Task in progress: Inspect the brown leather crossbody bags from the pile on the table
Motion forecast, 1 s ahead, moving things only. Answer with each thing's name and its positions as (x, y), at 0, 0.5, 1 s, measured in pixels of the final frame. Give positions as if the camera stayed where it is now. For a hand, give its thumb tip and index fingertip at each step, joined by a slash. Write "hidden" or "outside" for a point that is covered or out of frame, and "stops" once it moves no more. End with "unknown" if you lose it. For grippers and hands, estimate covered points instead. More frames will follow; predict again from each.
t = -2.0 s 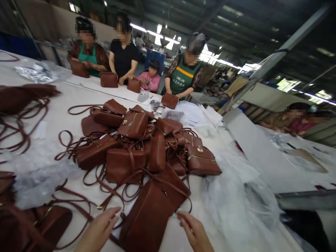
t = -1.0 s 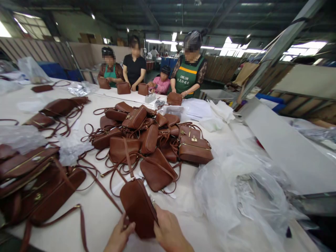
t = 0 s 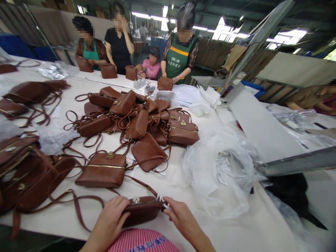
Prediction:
brown leather crossbody bag: (142, 210) (145, 225) (148, 218)
left hand: (127, 210)/(130, 207) (140, 218)/(139, 222) (139, 210)/(146, 203)
right hand: (167, 211)/(161, 201) (139, 219)/(137, 225) (156, 211)/(153, 206)

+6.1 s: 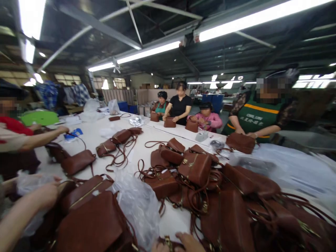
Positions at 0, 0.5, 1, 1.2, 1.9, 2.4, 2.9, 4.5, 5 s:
brown leather crossbody bag: (171, 247) outside outside outside hidden hidden hidden hidden hidden
left hand: (150, 231)/(152, 225) (76, 201)/(70, 206) outside outside outside outside outside unknown

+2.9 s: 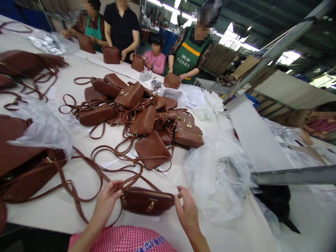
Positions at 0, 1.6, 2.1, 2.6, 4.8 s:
brown leather crossbody bag: (148, 201) hidden hidden (158, 194) hidden
right hand: (179, 193)/(176, 193) (210, 175)/(204, 171) (218, 183)/(216, 176) (214, 184)/(213, 185) unknown

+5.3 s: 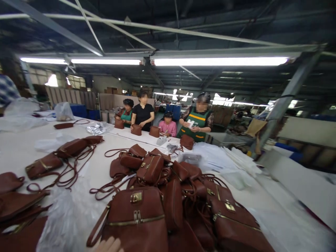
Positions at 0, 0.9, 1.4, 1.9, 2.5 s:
brown leather crossbody bag: (131, 230) outside outside outside outside

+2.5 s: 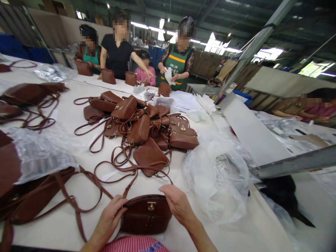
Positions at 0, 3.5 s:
brown leather crossbody bag: (146, 214) (154, 203)
left hand: (125, 207)/(129, 204) (147, 203)/(150, 189)
right hand: (167, 194)/(158, 190) (223, 187)/(222, 189)

